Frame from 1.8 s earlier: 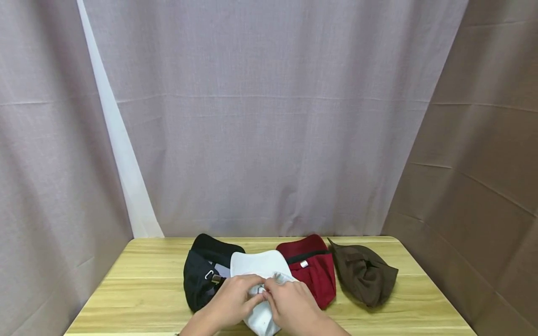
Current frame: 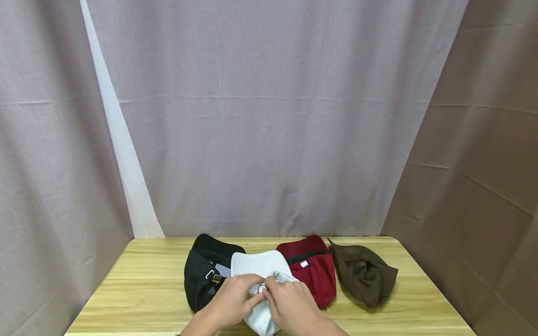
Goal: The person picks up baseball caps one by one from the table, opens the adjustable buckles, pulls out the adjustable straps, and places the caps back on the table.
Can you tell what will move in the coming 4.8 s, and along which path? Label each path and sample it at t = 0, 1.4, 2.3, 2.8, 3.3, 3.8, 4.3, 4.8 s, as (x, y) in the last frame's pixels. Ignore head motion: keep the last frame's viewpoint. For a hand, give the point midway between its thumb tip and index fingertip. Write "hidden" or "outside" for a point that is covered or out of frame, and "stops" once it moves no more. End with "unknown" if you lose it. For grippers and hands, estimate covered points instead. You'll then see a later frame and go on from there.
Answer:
right hand: (275, 291) (279, 292) (280, 292) (289, 291) (289, 296) (277, 316) (271, 297) (276, 281)

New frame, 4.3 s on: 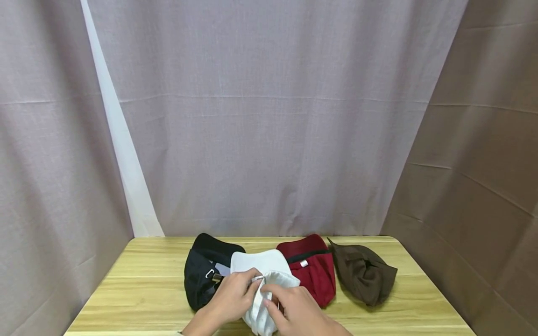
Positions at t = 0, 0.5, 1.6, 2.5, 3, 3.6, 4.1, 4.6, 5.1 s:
right hand: (271, 296) (276, 280) (281, 287) stops

